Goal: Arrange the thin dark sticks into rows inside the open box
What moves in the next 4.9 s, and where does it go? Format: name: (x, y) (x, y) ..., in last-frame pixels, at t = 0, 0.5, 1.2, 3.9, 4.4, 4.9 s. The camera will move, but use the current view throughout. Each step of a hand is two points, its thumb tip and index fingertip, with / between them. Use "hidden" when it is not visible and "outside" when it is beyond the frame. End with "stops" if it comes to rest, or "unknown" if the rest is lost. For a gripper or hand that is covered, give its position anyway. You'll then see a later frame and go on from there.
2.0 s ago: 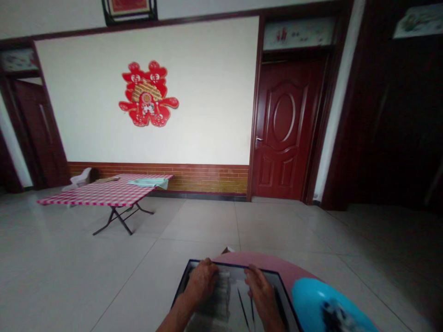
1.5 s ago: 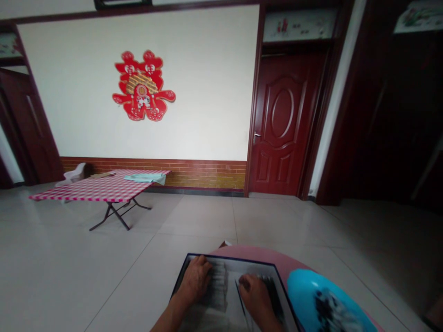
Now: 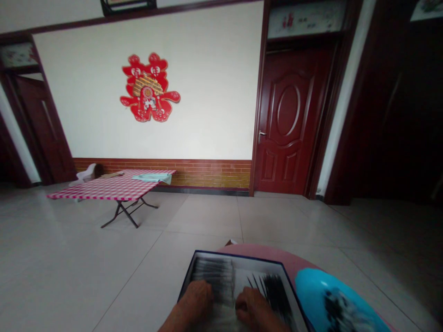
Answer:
right hand: (245, 310)/(237, 309) (247, 311)/(240, 310) (244, 294)/(240, 297) (255, 261)/(248, 265) (261, 259)/(255, 260) (261, 257)/(255, 255)

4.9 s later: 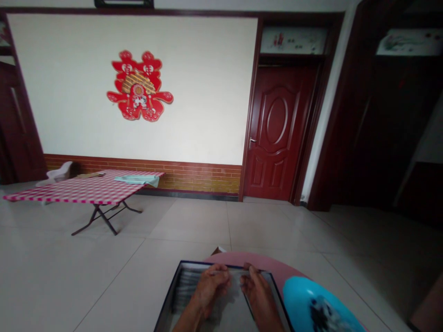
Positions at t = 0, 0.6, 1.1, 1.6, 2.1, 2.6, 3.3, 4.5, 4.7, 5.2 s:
clear pen barrel: (231, 268) hidden hidden hidden hidden hidden hidden (238, 287) (239, 287) (237, 284)
left hand: (230, 274)/(227, 271) (241, 291)/(238, 264) (233, 281)/(233, 261) (232, 284)/(235, 272) (237, 291)/(241, 279) (238, 289)/(241, 278) (239, 290)/(240, 279) (239, 293)/(241, 284) (239, 294)/(242, 284) (237, 292)/(240, 280)
right hand: (251, 267)/(244, 265) (244, 270)/(242, 263) (282, 276)/(274, 271) outside outside (297, 301)/(298, 307) unknown

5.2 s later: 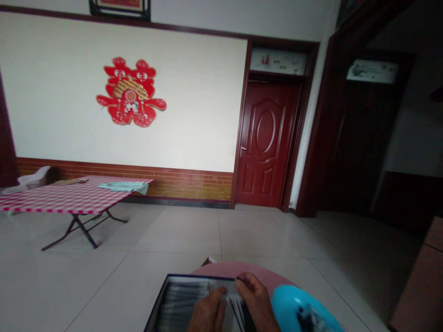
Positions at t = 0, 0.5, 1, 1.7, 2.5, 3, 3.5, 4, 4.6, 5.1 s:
clear pen barrel: (226, 295) (226, 292) (225, 295) (225, 296) (226, 296) (226, 296) (226, 297) (226, 296) (221, 287) (205, 272)
left hand: (225, 304)/(228, 291) (224, 300)/(229, 287) (224, 301)/(231, 290) (219, 299)/(224, 301) (221, 305)/(226, 307) (221, 306)/(225, 308) (222, 307)/(225, 310) (223, 308)/(226, 310) (217, 287)/(218, 294) (211, 282)/(207, 266)
right hand: (237, 280)/(237, 280) (234, 289)/(230, 283) (230, 293)/(225, 288) (229, 295)/(225, 297) (231, 295)/(228, 308) (229, 295)/(228, 307) (229, 297)/(228, 311) (231, 296)/(229, 312) (236, 286)/(233, 308) (218, 319)/outside

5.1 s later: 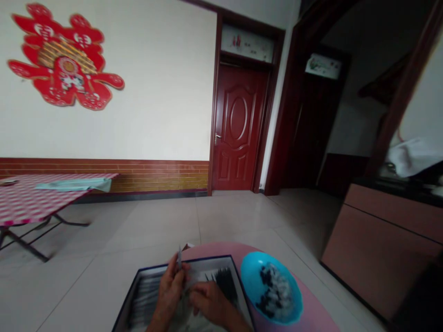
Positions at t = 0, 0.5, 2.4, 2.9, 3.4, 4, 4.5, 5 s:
clear pen barrel: (179, 259) hidden (199, 273) (202, 271) (203, 273) (202, 279) (201, 280) (197, 271)
small clear pen cap: hidden hidden hidden (211, 262) (207, 271) (204, 274) (204, 276) (202, 265)
left hand: (185, 266)/(182, 252) (194, 277)/(198, 265) (198, 280)/(203, 271) (197, 280)/(203, 268) (199, 283)/(205, 274) (203, 277)/(201, 297) (202, 281)/(202, 297) (190, 278)/(194, 278)
right hand: (193, 297)/(189, 310) (270, 261)/(262, 256) (244, 262)/(241, 265) (211, 263)/(209, 265) (208, 267)/(206, 272) (207, 269)/(200, 267) (207, 271)/(202, 267) (211, 265)/(209, 257)

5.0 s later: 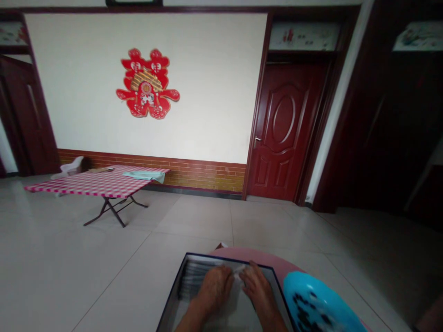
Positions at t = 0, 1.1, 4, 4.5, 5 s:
left hand: (230, 276)/(232, 278) (206, 266)/(212, 264) (235, 277)/(240, 282) (231, 276)/(241, 265) (231, 275)/(238, 268)
right hand: (253, 270)/(248, 261) (231, 322)/(224, 329) unknown

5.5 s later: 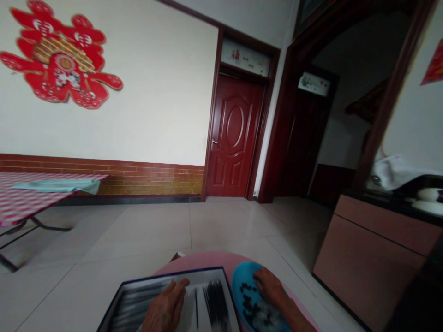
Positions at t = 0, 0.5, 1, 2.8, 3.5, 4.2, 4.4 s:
left hand: (182, 292)/(189, 283) (184, 294)/(190, 284) (186, 293)/(190, 284) (184, 289)/(186, 294) (182, 290)/(185, 295) (182, 295)/(183, 299) (182, 294)/(183, 300)
right hand: (261, 282)/(254, 280) (260, 289)/(254, 287) (222, 267)/(220, 268) unknown

